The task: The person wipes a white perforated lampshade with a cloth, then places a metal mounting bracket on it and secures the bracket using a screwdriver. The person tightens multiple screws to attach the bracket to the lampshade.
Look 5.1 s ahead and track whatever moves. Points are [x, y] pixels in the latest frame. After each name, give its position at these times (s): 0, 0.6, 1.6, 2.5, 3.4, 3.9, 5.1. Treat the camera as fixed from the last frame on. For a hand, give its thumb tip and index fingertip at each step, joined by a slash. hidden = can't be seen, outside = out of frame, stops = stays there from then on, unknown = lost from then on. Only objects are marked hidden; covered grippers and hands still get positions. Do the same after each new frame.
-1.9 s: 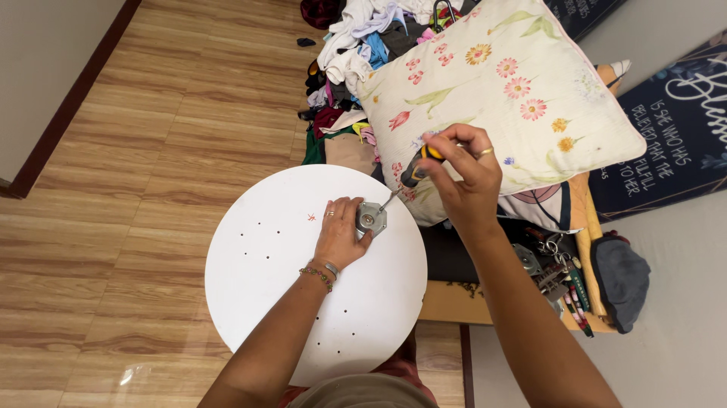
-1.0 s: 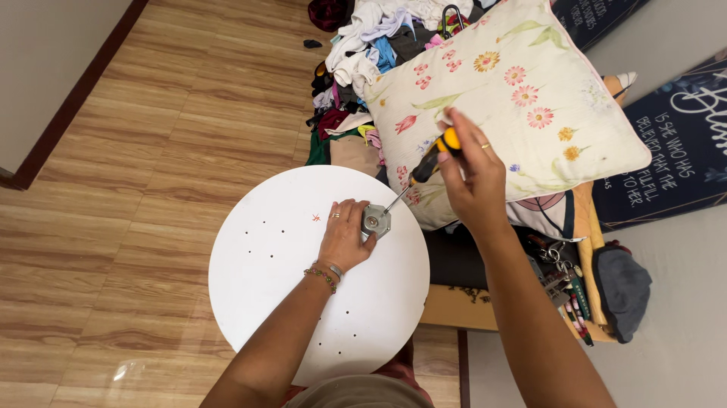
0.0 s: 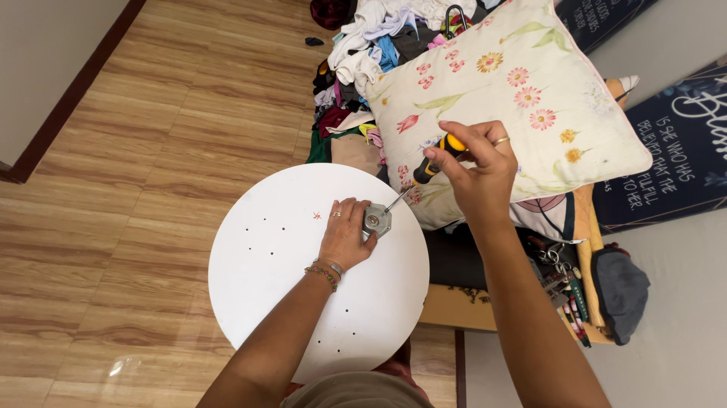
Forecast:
yellow and black screwdriver: [424, 172] [422, 169] [420, 172] [412, 162] [413, 164] [421, 172] [422, 181]
right hand: [428, 150]/[443, 119] [438, 150]/[448, 113] [430, 147]/[441, 119] [426, 142]/[431, 113] [419, 156]/[431, 123] [430, 163]/[444, 129] [436, 176]/[442, 138]

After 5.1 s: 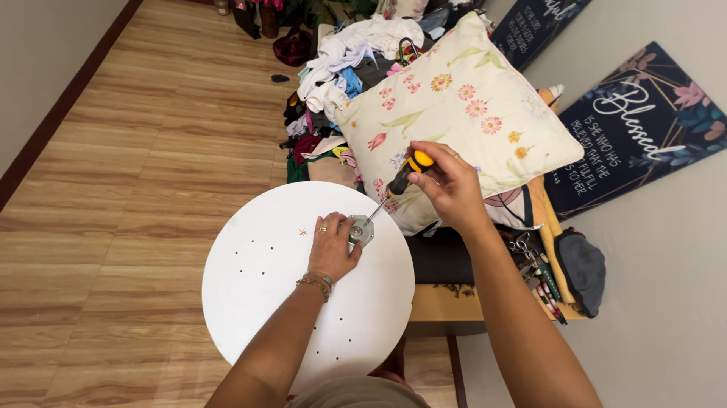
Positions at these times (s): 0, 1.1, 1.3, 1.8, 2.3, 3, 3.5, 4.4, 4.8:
right hand: [410, 178]/[411, 145] [417, 168]/[415, 137] [416, 167]/[417, 136] [415, 172]/[412, 142] [410, 178]/[405, 148] [410, 180]/[403, 152] [417, 178]/[404, 152] [421, 181]/[407, 163] [407, 178]/[406, 164]

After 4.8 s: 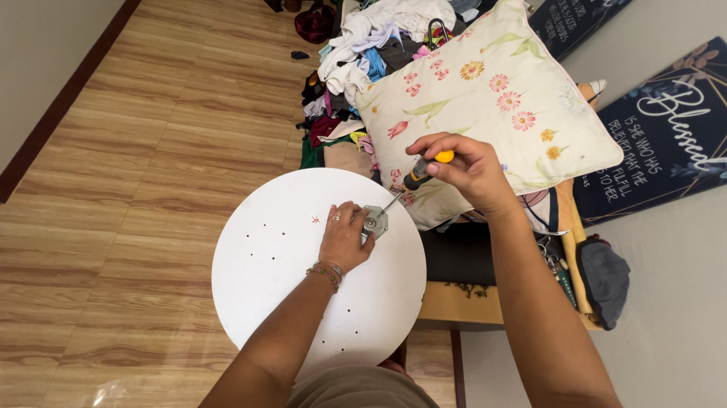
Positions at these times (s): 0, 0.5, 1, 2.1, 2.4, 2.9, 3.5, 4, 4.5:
yellow and black screwdriver: [413, 179] [408, 185] [409, 182] [599, 277] [575, 257] [537, 225] [465, 204] [459, 207] [450, 206]
left hand: [371, 237]/[366, 212] [371, 237]/[366, 213] [373, 237]/[367, 214] [444, 288]/[444, 288] [440, 293]/[439, 292] [409, 250]/[412, 247] [368, 242]/[373, 237] [366, 244]/[368, 241] [363, 241]/[364, 239]
right hand: [431, 174]/[430, 159] [415, 178]/[417, 159] [415, 173]/[418, 157] [678, 272]/[696, 261] [647, 244]/[664, 233] [608, 204]/[624, 189] [515, 180]/[524, 163] [504, 180]/[512, 165] [491, 179]/[499, 164]

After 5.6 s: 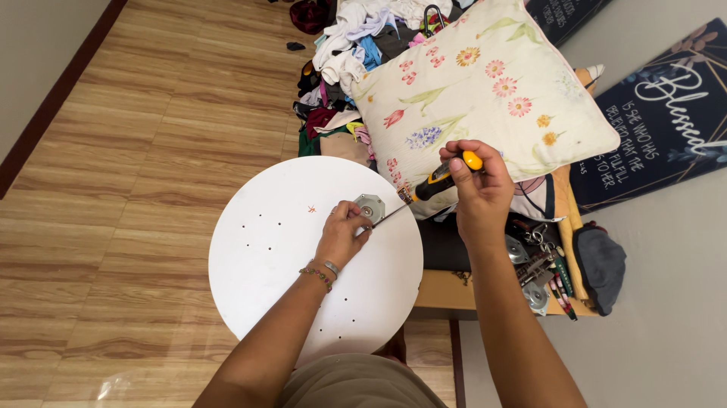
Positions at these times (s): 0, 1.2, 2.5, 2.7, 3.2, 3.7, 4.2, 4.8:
yellow and black screwdriver: [426, 190] [403, 196] stops
left hand: [367, 233]/[369, 224] [364, 231]/[366, 224] [377, 225]/[375, 214] [375, 225]/[376, 213] [376, 227]/[375, 218] [375, 228]/[376, 219] [386, 223]/[388, 213] [390, 214]/[395, 213]
right hand: [454, 162]/[462, 144] [424, 184]/[426, 174] [411, 178]/[415, 157] [420, 176]/[418, 155] [413, 175]/[415, 156] [398, 184]/[415, 161] [400, 175]/[415, 161] [416, 184]/[420, 158]

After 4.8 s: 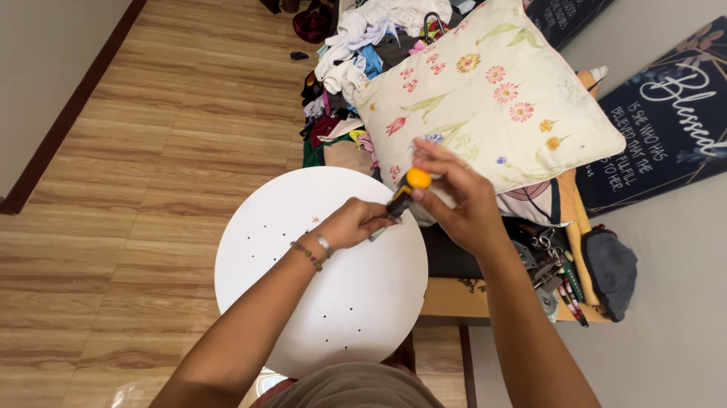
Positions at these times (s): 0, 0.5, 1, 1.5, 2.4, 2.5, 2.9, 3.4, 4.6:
yellow and black screwdriver: [400, 202] [413, 186] [410, 182] [400, 189] [418, 185] [411, 189] [396, 190] [392, 193] [549, 207]
left hand: [391, 221]/[396, 219] [413, 214]/[412, 185] [411, 211]/[410, 180] [400, 217]/[406, 192] [410, 215]/[399, 188] [407, 213]/[401, 185] [400, 216]/[387, 197] [396, 223]/[393, 205] [432, 283]/[440, 277]
right hand: [414, 192]/[417, 166] [406, 197]/[414, 172] [404, 195]/[407, 164] [399, 203]/[396, 164] [393, 204]/[410, 172] [404, 213]/[397, 170] [388, 211]/[385, 170] [387, 208]/[388, 178] [565, 189]/[622, 148]

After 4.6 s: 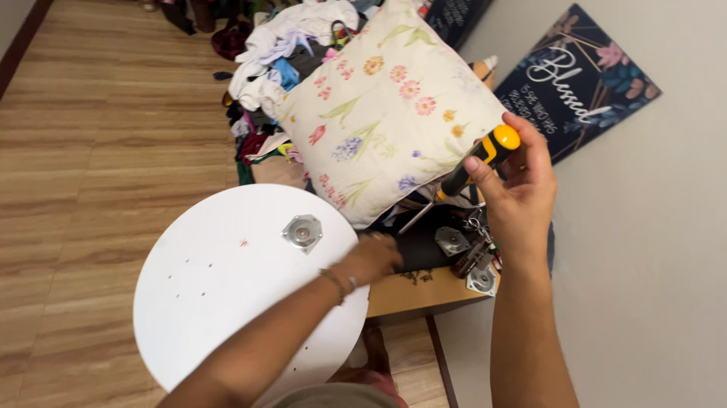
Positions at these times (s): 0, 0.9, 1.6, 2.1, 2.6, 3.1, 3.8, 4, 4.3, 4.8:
yellow and black screwdriver: [457, 180] [380, 158] [325, 125] [361, 151] [357, 161] [308, 177] [301, 180] [294, 180] stops
left hand: [387, 275]/[394, 267] [414, 272]/[416, 269] [288, 230]/[289, 223] [290, 226]/[294, 230] [295, 228]/[299, 229] stops
right hand: [465, 162]/[502, 117] [397, 144]/[429, 82] [368, 109]/[403, 60] [400, 134]/[428, 99] [379, 144]/[406, 100] [313, 169]/[322, 129] [304, 175]/[313, 136] [296, 176]/[304, 135] [298, 176]/[306, 137] [296, 183]/[298, 142]

